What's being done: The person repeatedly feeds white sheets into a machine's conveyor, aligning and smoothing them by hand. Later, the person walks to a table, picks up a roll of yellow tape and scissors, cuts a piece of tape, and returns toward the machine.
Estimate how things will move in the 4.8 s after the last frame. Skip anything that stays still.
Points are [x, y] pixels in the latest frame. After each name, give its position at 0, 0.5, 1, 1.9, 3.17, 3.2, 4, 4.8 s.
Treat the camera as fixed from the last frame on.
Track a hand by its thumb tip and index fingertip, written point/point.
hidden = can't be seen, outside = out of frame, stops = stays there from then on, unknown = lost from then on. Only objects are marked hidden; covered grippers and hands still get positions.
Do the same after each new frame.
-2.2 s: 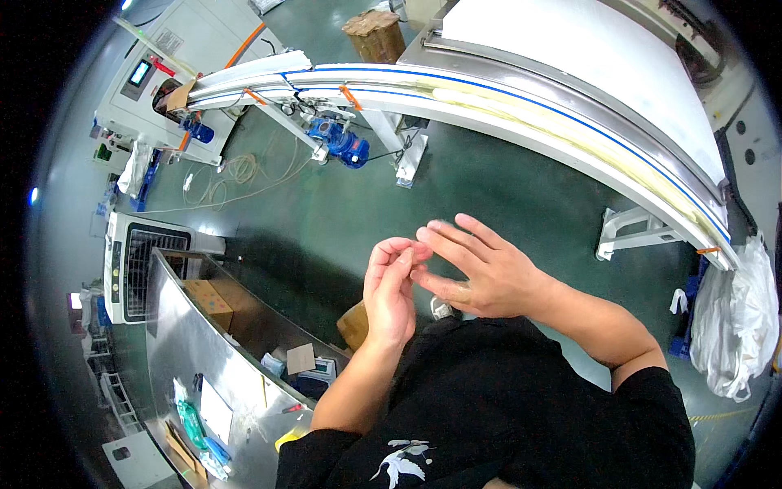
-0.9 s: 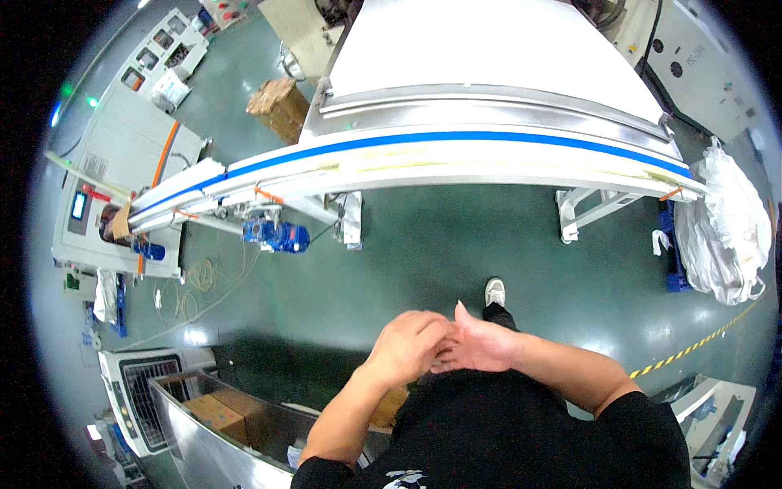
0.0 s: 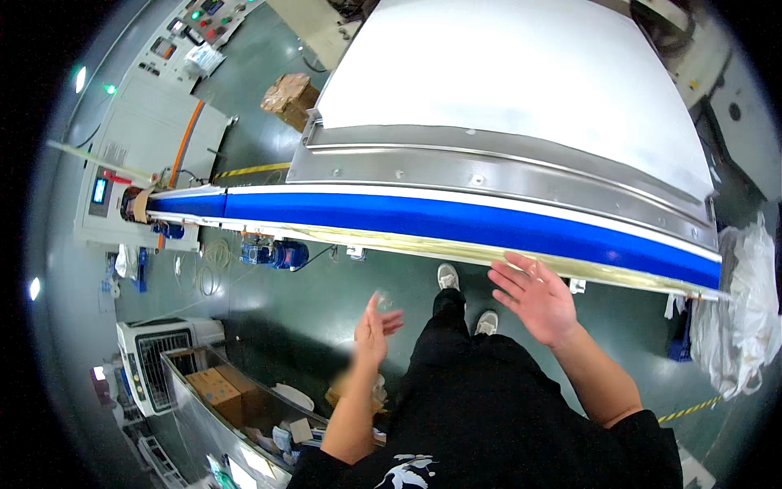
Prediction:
long stack of folded white sheets: hidden hidden hidden hidden [385, 122] [385, 122] [387, 118] [439, 122]
left hand: [379, 310]/[395, 314] [375, 308]/[368, 305] [349, 262]/[342, 264] [376, 161]/[371, 152] [345, 128]/[340, 112] [345, 128]/[340, 112] [347, 128]/[343, 116] [332, 143]/[334, 129]
right hand: [543, 258]/[507, 255] [486, 167]/[452, 187] [479, 176]/[462, 196] [434, 147]/[445, 151] [354, 104]/[359, 104] [354, 104]/[359, 104] [355, 102]/[360, 102] [390, 126]/[398, 124]

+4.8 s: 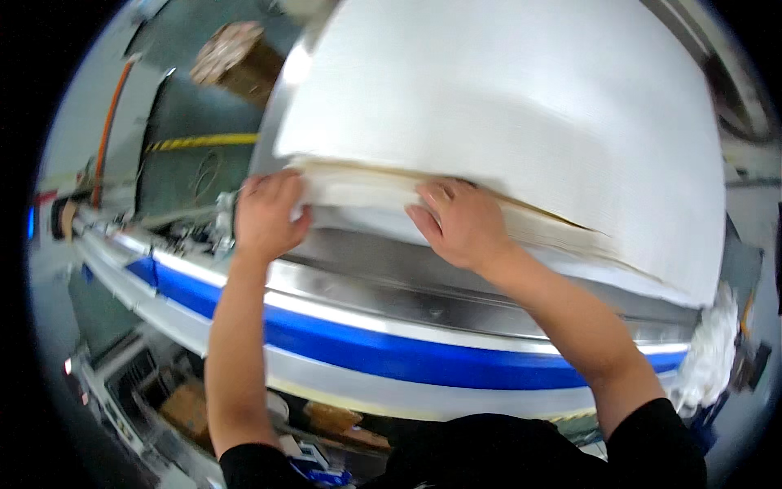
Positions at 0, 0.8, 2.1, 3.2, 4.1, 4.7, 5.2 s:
long stack of folded white sheets: [507, 227] [577, 265] [512, 372] [488, 360] [312, 337] stops
left hand: [299, 207]/[300, 181] [249, 162]/[247, 165] [248, 330]/[252, 324] [304, 267]/[295, 256] [384, 226]/[370, 204] [342, 193]/[318, 167] [318, 166]/[309, 140]
right hand: [418, 211]/[427, 196] [694, 292]/[689, 294] [688, 379]/[685, 371] [650, 371]/[652, 362] [387, 157]/[392, 150] [348, 120]/[355, 116] [349, 114]/[358, 110]

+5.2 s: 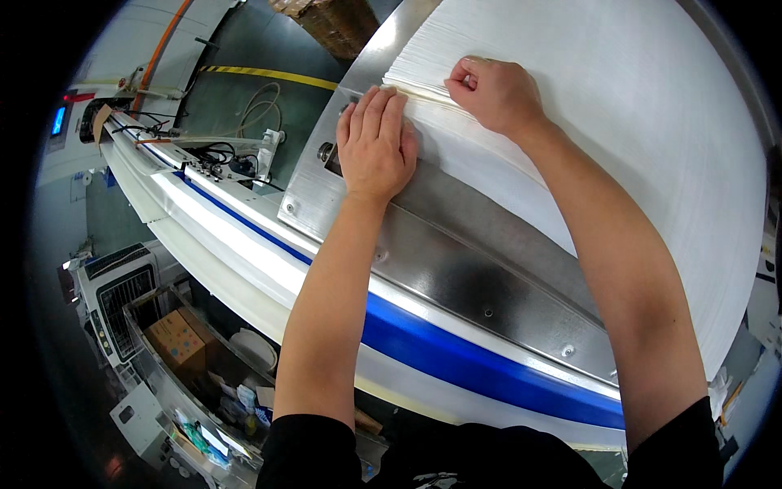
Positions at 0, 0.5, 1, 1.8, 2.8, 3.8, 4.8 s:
long stack of folded white sheets: [513, 165] [527, 181] [533, 172] [581, 219] [658, 323] [578, 390] [503, 371]
left hand: [403, 126]/[402, 94] [396, 136]/[400, 101] [400, 132]/[402, 100] [382, 152]/[393, 126] [317, 110]/[312, 106] [255, 247]/[266, 237] [385, 221]/[379, 199]
right hand: [453, 82]/[462, 81] [453, 84]/[462, 82] [455, 88]/[457, 88] [463, 139]/[471, 131] [700, 369]/[699, 368] [680, 432]/[681, 422] [633, 428]/[635, 415]

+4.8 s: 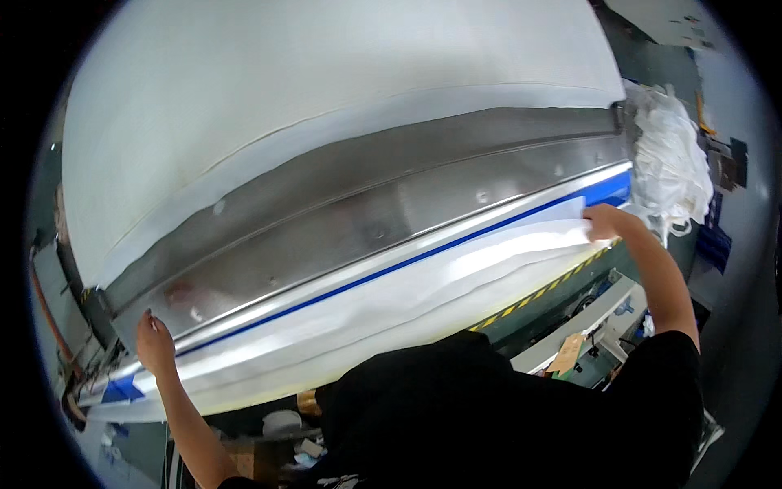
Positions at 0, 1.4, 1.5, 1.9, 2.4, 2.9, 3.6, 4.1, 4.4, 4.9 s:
long stack of folded white sheets: [379, 300] [114, 396] [114, 396] [114, 396] [114, 396] [114, 396] hidden hidden hidden hidden
long stack of folded white sheets: hidden hidden hidden [247, 138] [250, 139] [330, 136] [376, 142] [384, 180] [359, 161] [398, 283]
left hand: [152, 319]/[145, 310] [164, 269]/[148, 262] [163, 270]/[146, 263] [114, 264]/[96, 257] [119, 268]/[104, 263] [126, 284]/[116, 273] [109, 282]/[110, 270] [108, 298]/[105, 290] [96, 297]/[98, 281] [151, 380]/[155, 370]
right hand: [593, 239]/[586, 222] [104, 233]/[108, 225] [105, 231]/[109, 224] [104, 226]/[107, 219] [103, 224]/[106, 216] [125, 260]/[124, 243] [585, 82]/[585, 93] [632, 115]/[627, 106] [666, 122]/[656, 102] [668, 197]/[660, 184]

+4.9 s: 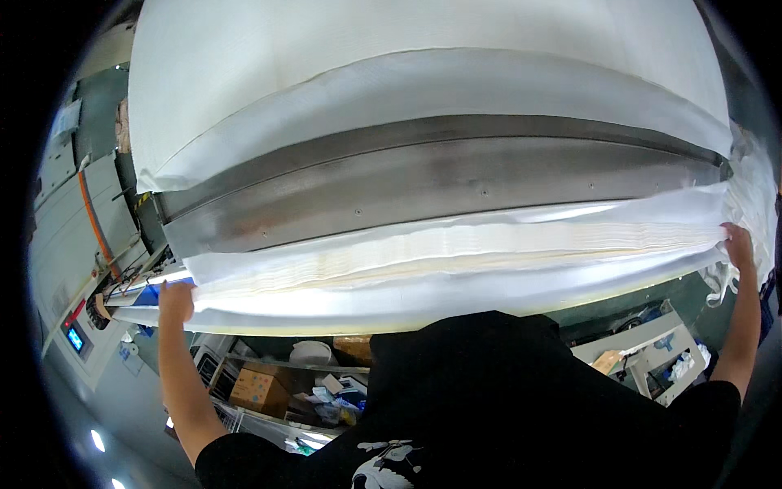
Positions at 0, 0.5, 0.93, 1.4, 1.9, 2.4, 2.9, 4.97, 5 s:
long stack of folded white sheets: [458, 251] [447, 277] [446, 267] [419, 267] [419, 267] [419, 267] [419, 267] hidden hidden
long stack of folded white sheets: hidden hidden hidden hidden hidden hidden [260, 103] [513, 103] [513, 104]
left hand: [184, 300]/[191, 291] [208, 301]/[209, 297] [196, 259]/[188, 247] [195, 249]/[185, 240] [205, 198]/[189, 191] [206, 197]/[187, 188] [151, 184]/[129, 175] [145, 204]/[146, 197] [144, 205]/[145, 197]
right hand: [729, 241]/[725, 225] [710, 253]/[708, 247] [686, 260]/[685, 250] [664, 229]/[667, 224] [280, 135]/[290, 120] [143, 148]/[150, 140] [145, 143]/[150, 135] [726, 138]/[722, 132] [728, 142]/[725, 135]

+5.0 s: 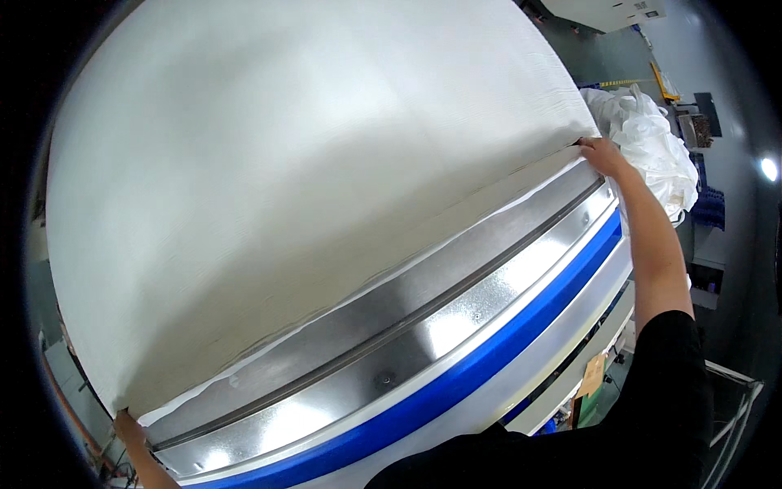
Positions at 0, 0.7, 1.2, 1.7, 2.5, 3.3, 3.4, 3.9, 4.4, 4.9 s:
long stack of folded white sheets: [373, 259] [306, 356] [384, 449] [329, 484] [445, 452] outside stops
left hand: [126, 416]/[124, 409] [129, 460]/[125, 447] outside outside/[186, 487] [206, 443]/[201, 434] [275, 407]/[278, 388] [221, 415]/[220, 401] [191, 406]/[175, 402] [189, 410]/[172, 404] [147, 415]/[127, 412]
right hand: [585, 149]/[579, 142] [647, 161]/[635, 145] [630, 243]/[623, 239] [626, 239]/[624, 237] [590, 280]/[584, 273] [519, 332]/[521, 321] [514, 331]/[517, 321] [305, 384]/[301, 374] [115, 385]/[116, 378] [113, 375]/[114, 368]

